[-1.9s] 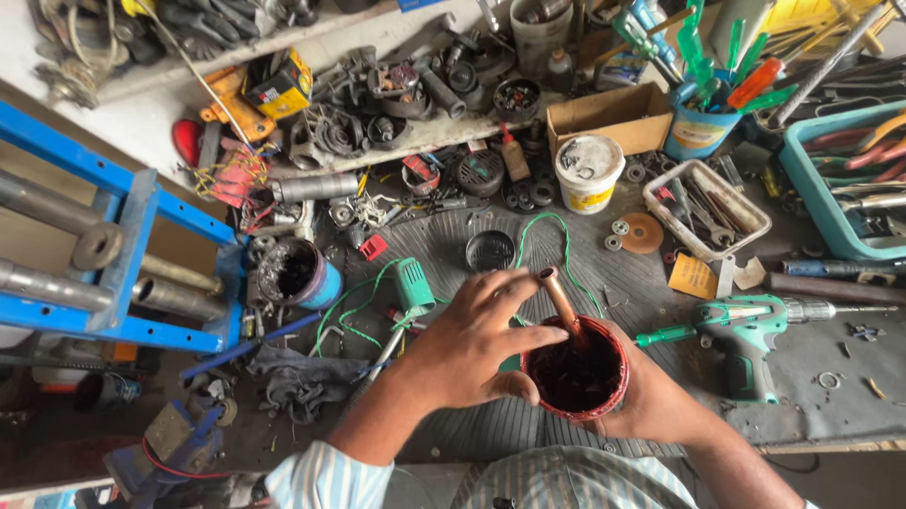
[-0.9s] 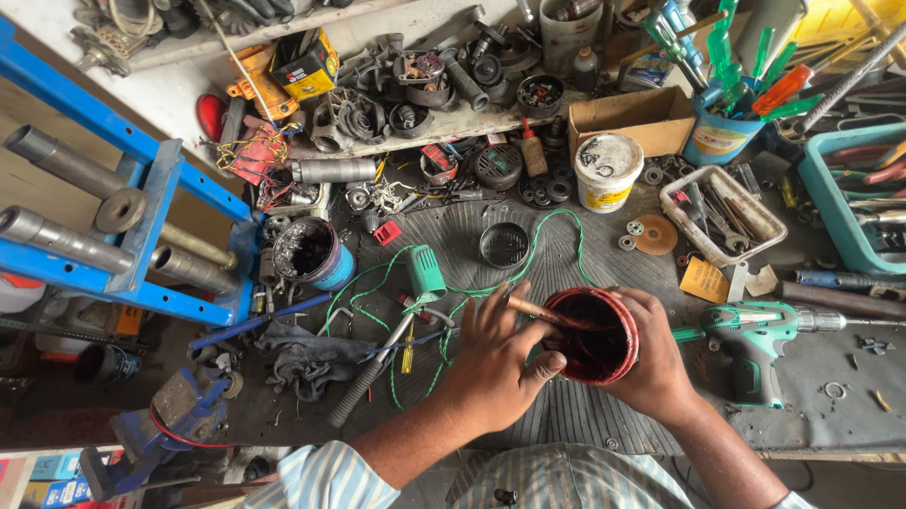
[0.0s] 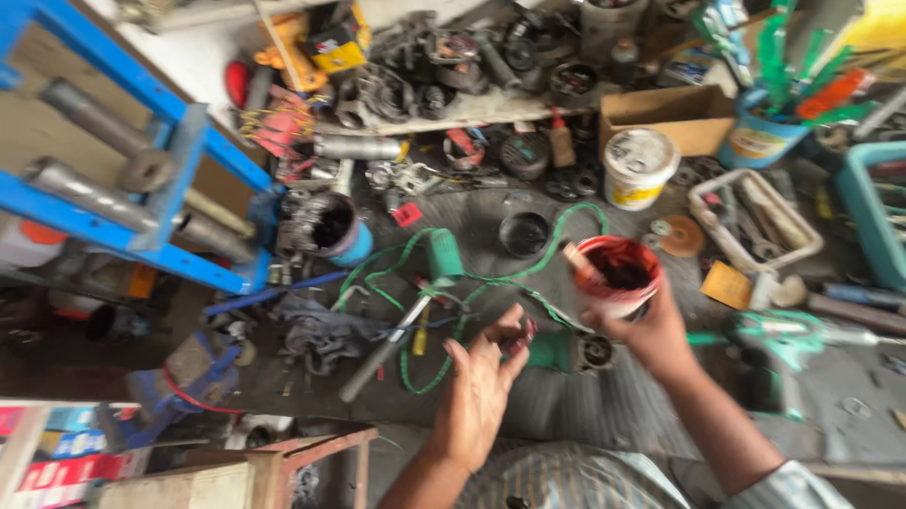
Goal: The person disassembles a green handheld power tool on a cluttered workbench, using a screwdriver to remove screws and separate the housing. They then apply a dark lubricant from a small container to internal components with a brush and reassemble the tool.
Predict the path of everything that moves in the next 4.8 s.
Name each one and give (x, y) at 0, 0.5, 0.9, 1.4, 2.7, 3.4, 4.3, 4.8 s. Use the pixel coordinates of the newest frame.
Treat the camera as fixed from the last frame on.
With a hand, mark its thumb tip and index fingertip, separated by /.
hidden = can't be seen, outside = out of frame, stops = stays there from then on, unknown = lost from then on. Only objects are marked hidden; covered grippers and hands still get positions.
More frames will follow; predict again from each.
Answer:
red-rimmed grease tub: (617, 279) (474, 192) (449, 188) stops
wooden-handled grease brush: (583, 263) (459, 151) (427, 156) (428, 165) stops
green angle grinder body: (555, 351) (555, 351) (555, 351) (555, 351) (523, 354) (522, 353) (584, 356) (513, 352)
left hand: (449, 344)/(515, 318) (412, 383)/(477, 357) (410, 372)/(474, 346) (598, 404)/(577, 358) (614, 430)/(584, 339) (601, 421)/(586, 332) (569, 403)/(565, 348) (577, 437)/(574, 334)
right hand: (591, 321)/(630, 259) (461, 221)/(467, 166) (452, 223)/(468, 143) (639, 352)/(658, 315) (594, 384)/(633, 313) stops

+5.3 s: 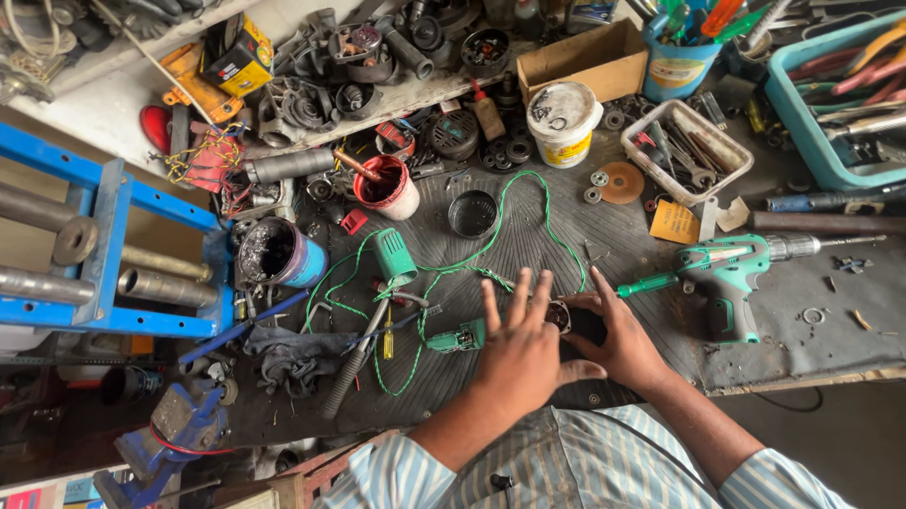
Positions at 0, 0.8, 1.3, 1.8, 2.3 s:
green angle grinder body: (474, 334) (484, 332) (495, 330) stops
left hand: (600, 374)/(538, 335) (601, 400)/(559, 321) (551, 377)/(532, 321) (585, 407)/(545, 315) (550, 370)/(561, 313)

